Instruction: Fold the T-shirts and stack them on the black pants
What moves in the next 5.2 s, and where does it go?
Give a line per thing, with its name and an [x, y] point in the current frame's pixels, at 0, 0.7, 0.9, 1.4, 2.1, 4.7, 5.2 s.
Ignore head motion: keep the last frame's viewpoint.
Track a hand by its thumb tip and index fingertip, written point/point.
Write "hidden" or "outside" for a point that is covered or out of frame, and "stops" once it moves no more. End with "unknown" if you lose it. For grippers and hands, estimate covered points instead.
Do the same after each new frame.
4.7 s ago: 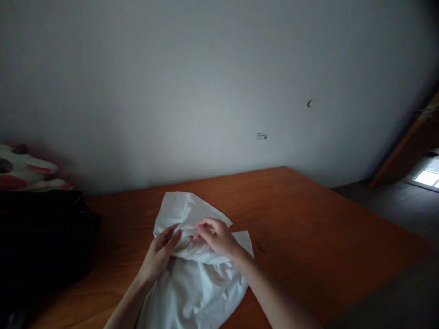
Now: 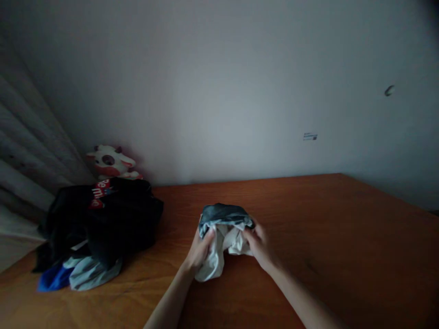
white T-shirt with dark graphic print: [222, 234] [208, 225] [159, 175] [95, 196] [99, 193] [226, 233] [237, 228]
right hand: [239, 228]/[236, 220] [252, 217]/[246, 217] [248, 220]/[246, 222] [245, 223]/[245, 226] [243, 232]/[247, 216] [245, 235]/[241, 216] [260, 208]/[252, 208]

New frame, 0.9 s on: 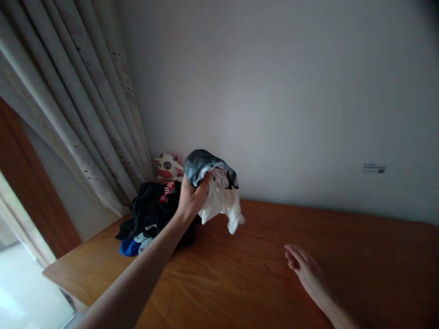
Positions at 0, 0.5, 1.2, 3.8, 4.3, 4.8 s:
white T-shirt with dark graphic print: [215, 186] [165, 191] [167, 190] [260, 253] [272, 251] [261, 262]
left hand: [208, 172]/[205, 167] [170, 206]/[153, 188] [242, 245]/[240, 236] [245, 219]/[241, 216] [262, 256]/[254, 230] unknown
right hand: [288, 245]/[285, 248] [286, 248]/[283, 252] [279, 257]/[285, 242] [283, 261]/[279, 239] [302, 237]/[292, 235] [313, 234]/[299, 234]

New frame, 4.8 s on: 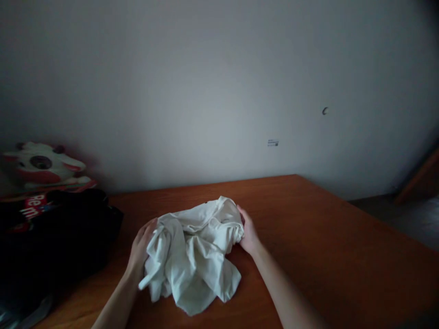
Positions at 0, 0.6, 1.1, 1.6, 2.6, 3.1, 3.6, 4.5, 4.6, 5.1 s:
white T-shirt with dark graphic print: [194, 251] [195, 253] [196, 247] [198, 252] [200, 253] [206, 258] [196, 265] [196, 264] [195, 262] [200, 266]
right hand: [235, 206]/[227, 209] [222, 223]/[225, 215] [252, 207]/[253, 203] [213, 239]/[215, 221] [243, 205]/[240, 207] [192, 251]/[192, 253] [233, 214]/[231, 211] [226, 226]/[222, 220] [229, 220]/[225, 216] [243, 210]/[240, 202]

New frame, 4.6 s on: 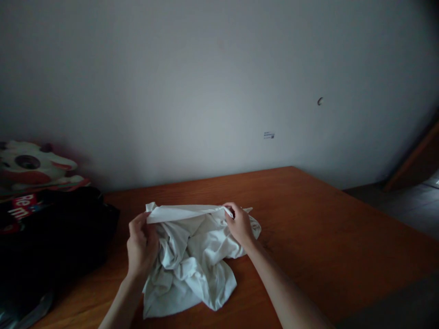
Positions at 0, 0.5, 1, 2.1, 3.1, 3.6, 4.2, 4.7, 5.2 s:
white T-shirt with dark graphic print: [195, 254] [200, 257] [200, 254] [204, 246] [211, 260] [207, 240] [195, 225] [194, 226] [187, 218]
left hand: [154, 223]/[151, 213] [176, 236]/[168, 237] [165, 230]/[163, 227] [169, 224]/[164, 232] [186, 234]/[179, 218] [180, 233]/[179, 227] [173, 236]/[171, 228] [173, 239]/[178, 224] [140, 220]/[137, 220]
right hand: [227, 212]/[222, 208] [240, 202]/[237, 194] [254, 195]/[242, 190] [235, 200]/[232, 193] [208, 238]/[211, 243] [218, 221]/[222, 227] [238, 210]/[231, 207] [211, 235]/[212, 220] [245, 206]/[239, 194]

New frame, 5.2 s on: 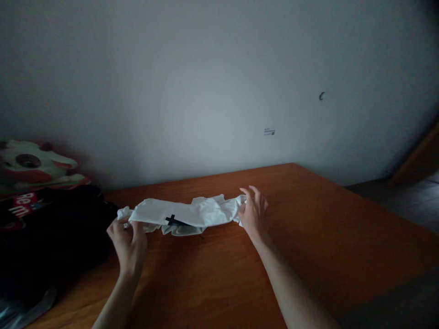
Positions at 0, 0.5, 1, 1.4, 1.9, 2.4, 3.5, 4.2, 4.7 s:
white T-shirt with dark graphic print: [187, 215] [199, 216] [199, 222] [205, 224] [210, 226] [211, 229] [213, 226] [205, 221] [193, 226]
left hand: [140, 217]/[138, 217] [157, 219]/[152, 215] unknown
right hand: [246, 203]/[239, 191] [224, 206]/[223, 203] [236, 203]/[236, 203] [214, 224]/[224, 223] [207, 235]/[206, 209] [211, 227]/[209, 228] [215, 225]/[221, 202] [224, 202]/[219, 207] [223, 202]/[219, 201]

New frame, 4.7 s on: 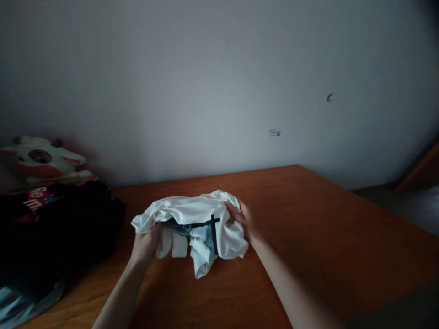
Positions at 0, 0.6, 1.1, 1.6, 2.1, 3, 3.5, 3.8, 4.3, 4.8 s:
white T-shirt with dark graphic print: [197, 225] [197, 226] [197, 229] [200, 257] [201, 207] [200, 230] [200, 212] [201, 213] [202, 208] [201, 208]
left hand: [168, 218]/[167, 211] [152, 221]/[153, 220] [147, 226]/[149, 216] [143, 250]/[147, 244] [188, 231]/[186, 219] [193, 231]/[192, 232] [139, 213]/[142, 212] [188, 231]/[184, 219] [185, 225]/[179, 225] [183, 234]/[184, 226]
right hand: [228, 202]/[223, 201] [240, 204]/[244, 201] [244, 201]/[244, 197] [255, 212]/[253, 216] [230, 207]/[229, 199] [215, 226]/[223, 229] [246, 193]/[240, 195] [221, 223]/[227, 219] [243, 198]/[242, 204] [228, 229]/[233, 210]

